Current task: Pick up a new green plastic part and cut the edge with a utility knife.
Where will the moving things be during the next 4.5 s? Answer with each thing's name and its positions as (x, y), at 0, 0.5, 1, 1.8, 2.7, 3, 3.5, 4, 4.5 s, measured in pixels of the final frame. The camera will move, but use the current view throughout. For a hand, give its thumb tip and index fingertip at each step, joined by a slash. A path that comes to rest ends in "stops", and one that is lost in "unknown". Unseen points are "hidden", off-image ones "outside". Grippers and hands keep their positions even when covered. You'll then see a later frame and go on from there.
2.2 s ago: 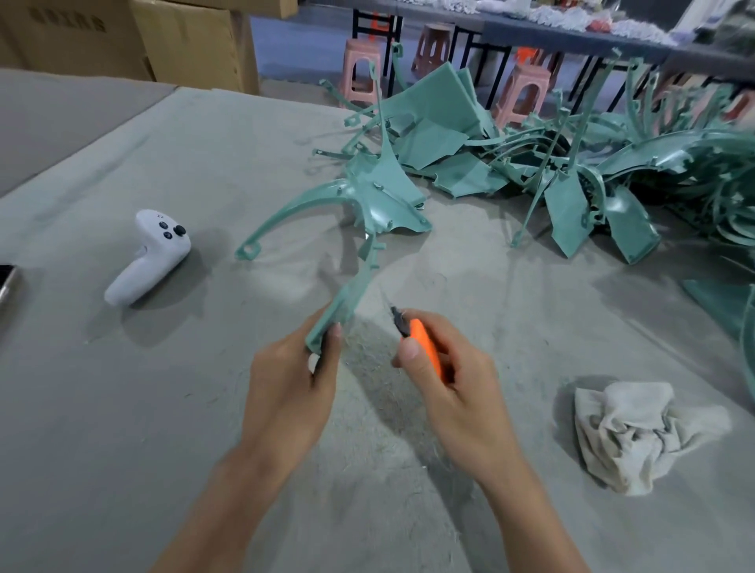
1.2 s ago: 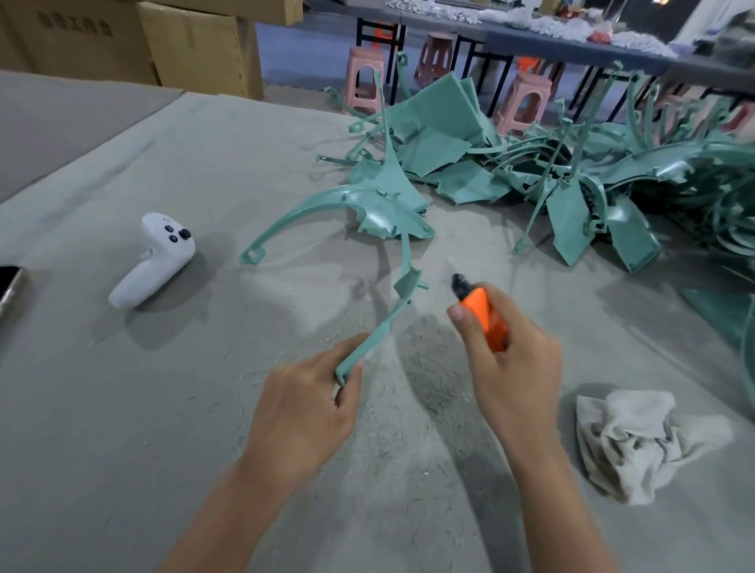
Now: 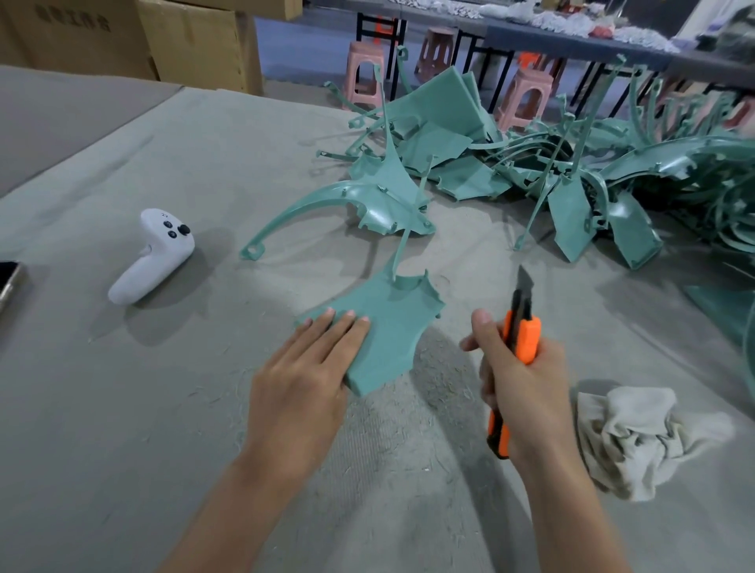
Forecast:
green plastic part with long arm: (387, 324) (396, 328) (417, 357) (374, 329) (368, 269) (344, 256) (212, 153) (355, 277) (355, 291)
orange utility knife: (517, 354) (487, 358) (519, 345) (470, 354) (439, 297) (501, 291) (482, 299) (404, 308) (405, 306)
left hand: (319, 381)/(355, 319) (358, 341)/(378, 332) (375, 347)/(324, 255) (358, 342)/(362, 314) (355, 298)/(357, 308) (328, 245)/(351, 239) (212, 203)/(238, 244) (348, 315)/(349, 297) (354, 323)/(355, 304)
right hand: (471, 310)/(462, 344) (429, 340)/(452, 337) (473, 357)/(479, 308) (434, 326)/(429, 296) (428, 296)/(411, 289) (504, 260)/(474, 254) (489, 260)/(462, 250) (402, 305)/(383, 287) (404, 302)/(378, 303)

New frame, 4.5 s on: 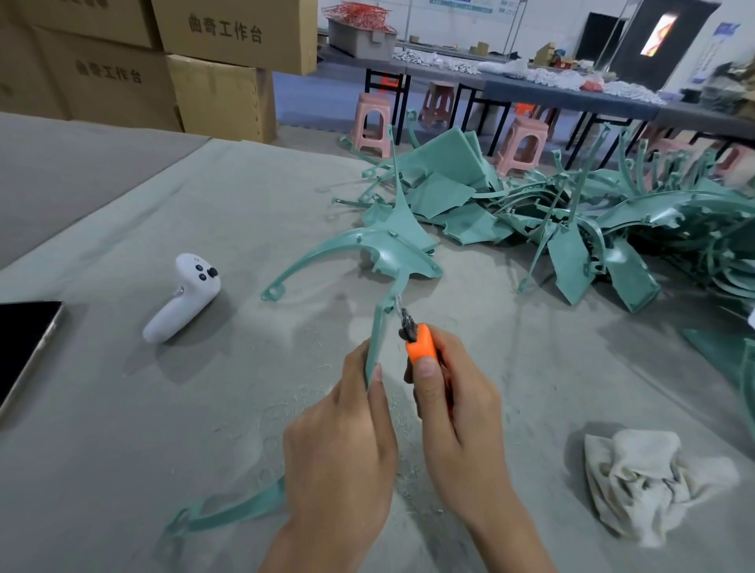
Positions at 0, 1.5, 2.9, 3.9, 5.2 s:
green plastic part with long arm: (376, 337) (401, 350) (405, 368) (401, 362) (409, 370)
orange utility knife: (422, 352) (471, 385) (464, 382) (446, 375) (462, 381)
left hand: (376, 366)/(376, 348) (353, 399)/(380, 353) (377, 385)/(374, 385) (375, 385)/(372, 385) (380, 397)/(377, 388)
right hand: (422, 349)/(398, 348) (432, 365)/(445, 398) (469, 334)/(444, 371) (441, 361)/(428, 391) (468, 341)/(452, 378)

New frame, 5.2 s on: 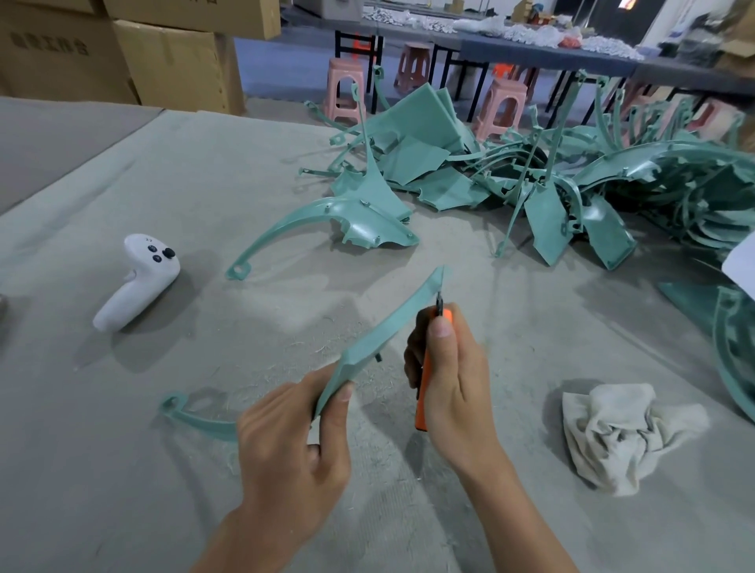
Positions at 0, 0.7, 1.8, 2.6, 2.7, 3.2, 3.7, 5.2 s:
green plastic part with long arm: (373, 340) (402, 365) (378, 330) (360, 422) (360, 431) (359, 438) (374, 468) (362, 485)
orange utility knife: (433, 348) (489, 346) (492, 361) (461, 369) (453, 374) (446, 376) (459, 368) (448, 372)
left hand: (341, 372)/(341, 362) (361, 377)/(373, 364) (284, 343)/(246, 292) (335, 370)/(341, 347) (341, 374)/(350, 354) (343, 376)/(351, 354) (352, 403)/(377, 381) (362, 408)/(404, 403)
right hand: (435, 306)/(423, 346) (465, 312)/(446, 288) (472, 328)/(468, 313) (404, 352)/(403, 327) (391, 367)/(395, 347) (392, 381)/(405, 379) (408, 350)/(410, 344) (401, 371)/(408, 377)

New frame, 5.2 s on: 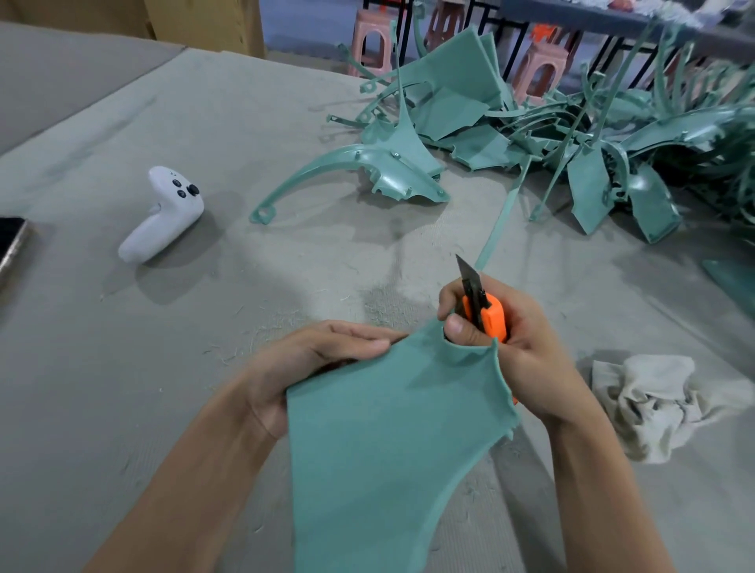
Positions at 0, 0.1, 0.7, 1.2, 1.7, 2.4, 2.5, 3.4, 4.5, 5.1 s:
green plastic part with long arm: (389, 425) (392, 410) (381, 330) (371, 324) (373, 325) (374, 328) (375, 331) (385, 344) (381, 331) (377, 329)
orange utility knife: (488, 319) (491, 309) (526, 295) (485, 302) (487, 301) (489, 301) (499, 298) (527, 290) (496, 334) (500, 309)
left hand: (393, 351)/(435, 352) (376, 305)/(421, 325) (368, 324)/(386, 336) (357, 315)/(366, 321) (358, 317)/(369, 324) (358, 320)/(374, 324) (359, 322)/(373, 329) (366, 332)/(381, 341) (370, 322)/(375, 310) (362, 320)/(383, 341)
right hand: (437, 317)/(445, 322) (441, 306)/(454, 317) (474, 268)/(482, 237) (451, 280)/(453, 284) (452, 281)/(453, 278) (452, 278)/(457, 279) (458, 276)/(466, 277) (460, 271)/(497, 294) (486, 271)/(453, 299) (451, 292)/(457, 276)

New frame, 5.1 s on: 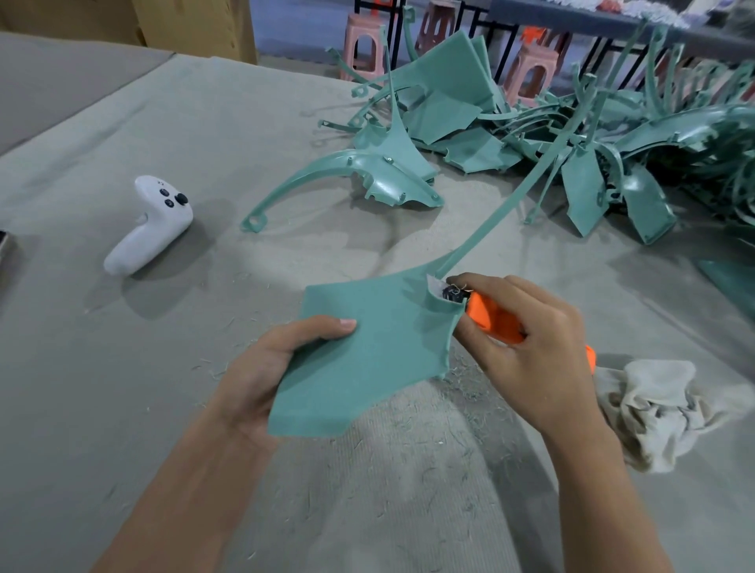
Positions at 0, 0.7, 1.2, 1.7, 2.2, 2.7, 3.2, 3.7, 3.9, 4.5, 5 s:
green plastic part with long arm: (372, 343) (373, 347) (372, 346) (370, 346) (373, 349) (380, 360) (382, 367) (387, 373) (384, 368) (380, 351) (403, 317)
orange utility knife: (498, 319) (501, 324) (498, 320) (544, 304) (497, 324) (496, 318) (497, 327) (495, 326) (490, 322) (504, 315) (528, 321)
left hand: (356, 334)/(378, 356) (359, 339)/(383, 357) (357, 338)/(380, 356) (355, 339)/(375, 357) (359, 341)/(382, 358) (366, 352)/(385, 353) (371, 363)/(385, 352) (378, 368)/(385, 351) (373, 365)/(385, 357) (369, 347)/(376, 329) (391, 336)/(373, 361)
right hand: (448, 303)/(453, 285) (451, 309)/(447, 287) (451, 308)/(452, 288) (496, 279)/(511, 264) (449, 307)/(449, 302) (442, 318)/(441, 309) (445, 332)/(446, 332) (447, 337)/(452, 343) (445, 325)/(450, 332) (443, 300)/(451, 320) (469, 291)/(473, 292)

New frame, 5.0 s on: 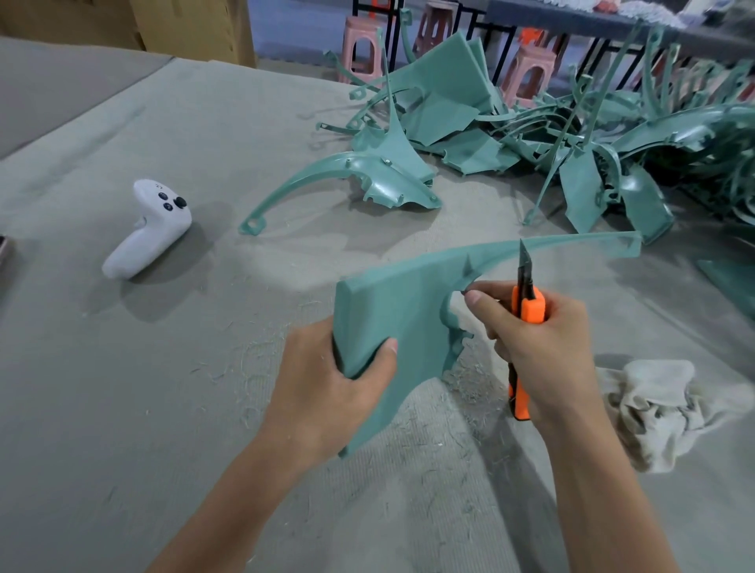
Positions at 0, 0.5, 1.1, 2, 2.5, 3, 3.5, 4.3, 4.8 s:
green plastic part with long arm: (401, 319) (411, 311) (416, 312) (373, 342) (373, 345) (370, 341) (369, 345) (349, 346) (307, 323)
orange utility knife: (526, 321) (526, 326) (527, 324) (496, 317) (498, 319) (493, 321) (501, 309) (528, 307) (579, 310)
left hand: (389, 337)/(371, 363) (400, 345)/(366, 381) (405, 345)/(373, 388) (360, 337)/(382, 350) (359, 339)/(379, 360) (358, 337)/(378, 348) (356, 340)/(373, 357) (350, 353)/(362, 347) (302, 341)/(296, 314)
right hand: (467, 292)/(471, 294) (467, 287)/(469, 293) (479, 293)/(478, 306) (452, 301)/(457, 299) (453, 303)/(457, 291) (448, 292)/(453, 289) (445, 293)/(463, 290) (487, 280)/(495, 304) (527, 267)/(547, 252)

